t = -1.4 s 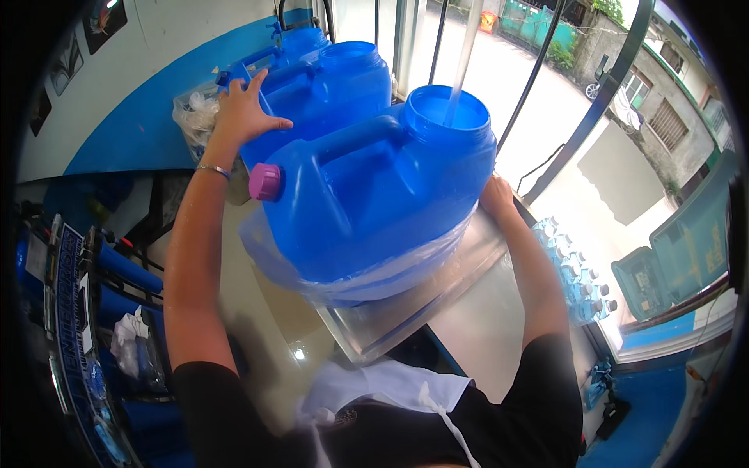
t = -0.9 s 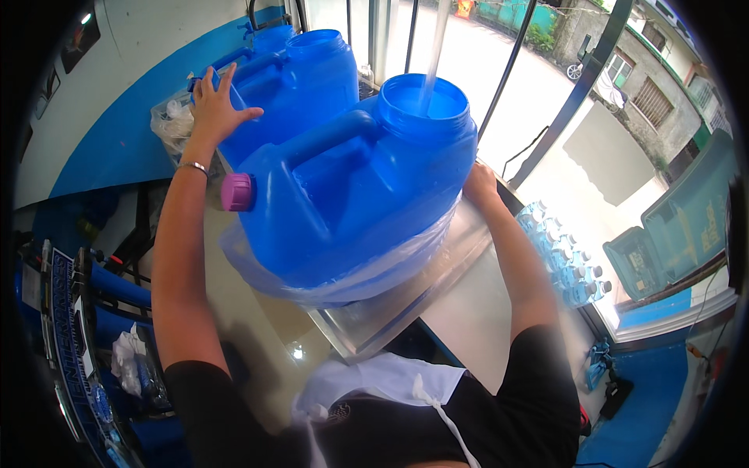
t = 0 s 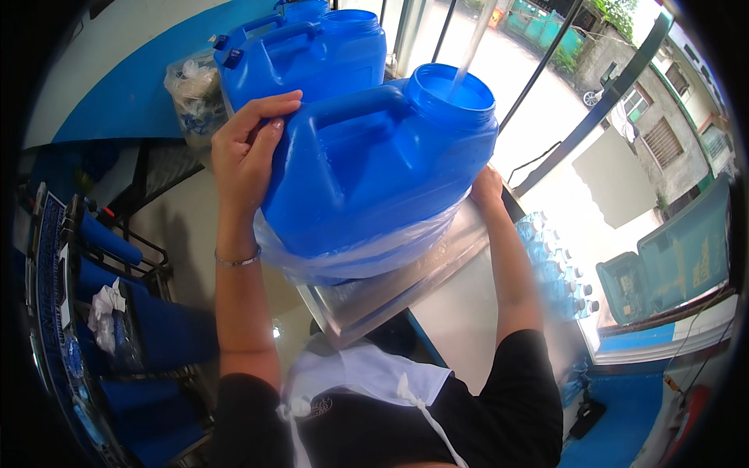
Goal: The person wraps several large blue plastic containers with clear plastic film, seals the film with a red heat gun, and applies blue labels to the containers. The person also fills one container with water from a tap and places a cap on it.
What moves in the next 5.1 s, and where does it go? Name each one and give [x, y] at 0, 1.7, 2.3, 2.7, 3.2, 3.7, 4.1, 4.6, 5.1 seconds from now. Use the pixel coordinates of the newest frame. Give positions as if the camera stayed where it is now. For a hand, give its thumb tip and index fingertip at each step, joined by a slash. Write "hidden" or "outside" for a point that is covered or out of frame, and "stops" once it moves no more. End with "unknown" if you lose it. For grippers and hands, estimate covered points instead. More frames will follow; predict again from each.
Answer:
blue water container with pink cap: [369, 170] [369, 187] [188, 215] [179, 205] [198, 74] [247, 34] [258, 43] [172, 114] [174, 185]
left hand: [275, 119]/[295, 102] [263, 236]/[262, 208] [190, 304]/[199, 306] [132, 224]/[140, 220] [132, 73]/[139, 73] outside [225, 6]/[225, 2] [137, 170]/[143, 163] [107, 224]/[114, 213]
right hand: [474, 173]/[471, 160] [452, 136]/[428, 98] [89, 218]/[97, 181] [204, 175]/[214, 155] [249, 78]/[253, 75] [278, 67]/[276, 67] [280, 73]/[278, 70] [175, 69]/[183, 66] [182, 146]/[195, 144]

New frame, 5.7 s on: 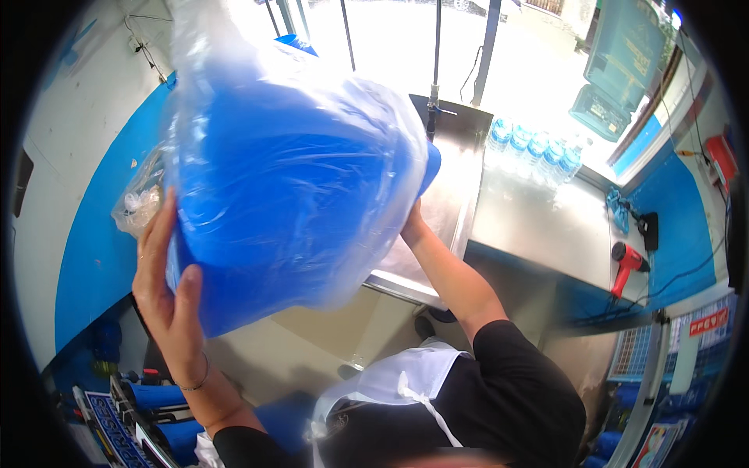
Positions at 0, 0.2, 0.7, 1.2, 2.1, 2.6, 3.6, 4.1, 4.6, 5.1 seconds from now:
blue water container with pink cap: [293, 193] [266, 184] [344, 177] [372, 156] [406, 130] [328, 197] stops
blue water container with blue cap: [295, 47] [295, 47] [295, 47] [295, 47] [295, 47] [233, 149] [236, 177] stops
clear plastic bag: hidden hidden hidden hidden hidden hidden hidden [301, 262] [283, 260] [223, 265]
left hand: [189, 268]/[167, 207] [162, 309]/[144, 283] [370, 315]/[371, 307] [313, 171]/[270, 140] [424, 176]/[382, 130] [222, 125]/[195, 98] [194, 196]/[179, 185] [312, 265]/[315, 267] [278, 258]/[286, 262] [227, 295]/[227, 289]
right hand: [405, 169]/[385, 162] [393, 116]/[374, 118] [290, 111]/[278, 109] [436, 116]/[431, 106] [509, 100]/[507, 100] [308, 202]/[313, 183] [377, 135]/[380, 126] [322, 275]/[323, 268] [293, 292]/[303, 276] [222, 289]/[219, 283]

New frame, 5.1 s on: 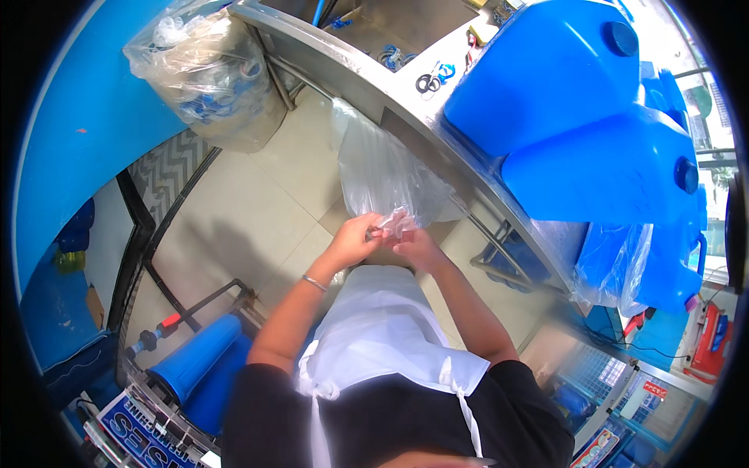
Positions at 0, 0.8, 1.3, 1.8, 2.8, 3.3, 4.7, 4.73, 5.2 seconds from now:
clear plastic bag: [389, 193] [415, 235] [370, 248] [362, 302] [286, 254] [291, 234] [322, 229] [326, 225] [398, 218]
left hand: [381, 240]/[381, 229] [396, 260]/[392, 255] [276, 247]/[286, 232] [331, 303]/[329, 253] [235, 280]/[224, 267] [221, 271]/[220, 252] [250, 208]/[247, 204] [255, 200]/[252, 195] [324, 169]/[338, 164]
right hand: [393, 239]/[383, 223] [410, 270]/[410, 234] [462, 234]/[457, 206] [367, 244]/[361, 226] [334, 202]/[318, 176] [356, 176]/[363, 163] [403, 242]/[396, 239] [405, 242]/[399, 238] [465, 257]/[463, 238]

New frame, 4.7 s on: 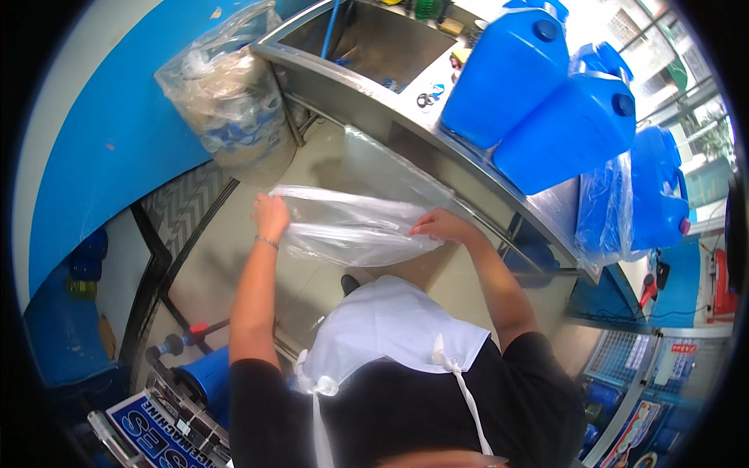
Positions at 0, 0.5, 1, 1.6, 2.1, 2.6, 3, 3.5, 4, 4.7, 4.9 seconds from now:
blue water container with blue cap: [570, 129] [570, 129] [570, 129] [628, 269] [560, 311] [551, 284] [554, 306] [581, 306] [590, 322] [579, 319] [605, 260]
clear plastic bag: [353, 225] [412, 215] [460, 189] [491, 199] [518, 215] [552, 175] [587, 196] [652, 265] [650, 298] [570, 252] [577, 199]
left hand: [286, 208]/[283, 205] [350, 174]/[360, 171] [393, 141]/[415, 128] [514, 187]/[542, 199] [561, 187]/[573, 192] [607, 169]/[610, 175] [640, 222]/[648, 241] [616, 326]/[628, 337] [578, 244]/[582, 241] [664, 264]/[667, 264] [673, 182]/[676, 186]
right hand: [423, 231]/[418, 230] [476, 246]/[472, 230] [632, 80]/[645, 89] [653, 344]/[670, 334] [501, 386]/[505, 386] [501, 348]/[509, 352] [495, 367]/[512, 382] [511, 376]/[519, 378] [516, 371]/[524, 364] [555, 401]/[568, 395] [612, 336]/[622, 330]

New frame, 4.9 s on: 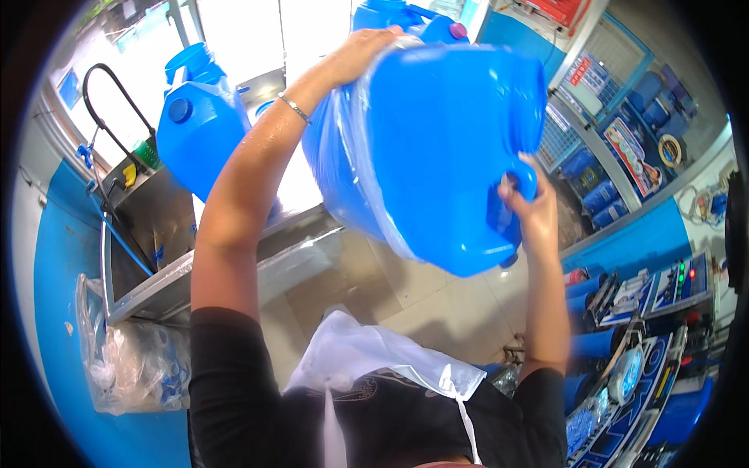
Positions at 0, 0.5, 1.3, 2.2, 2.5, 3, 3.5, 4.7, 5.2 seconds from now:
blue water container with blue cap: [427, 152] [314, 90] [292, 64] [295, 68] [295, 66] [288, 77] [282, 77] [277, 166] [228, 381]
clear plastic bag: [349, 158] [324, 157] [343, 80] [343, 80] [343, 80] [343, 80] [343, 80] [369, 173] [226, 410]
left hand: [389, 35]/[400, 29] [336, 95]/[312, 41] [308, 109]/[278, 54] [299, 102]/[252, 64] [286, 108]/[233, 95] [309, 140]/[276, 117] [307, 142]/[272, 119] [314, 356]/[305, 349] [272, 448]/[263, 431]
right hand: [502, 189]/[506, 171] [301, 33]/[294, 27] [284, 66]/[283, 62] [299, 74]/[296, 66] [298, 74]/[294, 66] [297, 71]/[296, 60] [297, 72]/[294, 64] [265, 238]/[220, 198] [243, 306]/[222, 300]

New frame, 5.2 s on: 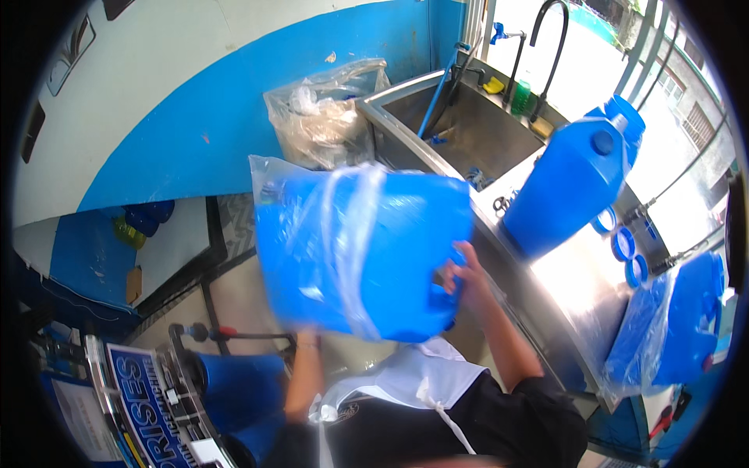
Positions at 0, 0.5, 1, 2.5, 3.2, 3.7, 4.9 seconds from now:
blue water container with blue cap: [360, 252] [397, 82] [450, 41] [437, 241] [595, 233] [626, 244] [663, 241]
clear plastic bag: [322, 246] [390, 71] [446, 31] [365, 266] [584, 220] [640, 314] [666, 300]
left hand: [287, 290]/[302, 279] [317, 43]/[324, 44] outside [294, 281]/[296, 263] [503, 309]/[514, 263] [530, 349]/[536, 346] [658, 289]/[674, 223]
right hand: [457, 268]/[451, 241] [450, 125]/[446, 124] [488, 112]/[479, 106] [520, 229]/[526, 229] [638, 248]/[632, 239] [676, 207]/[677, 193] [651, 226]/[651, 220]

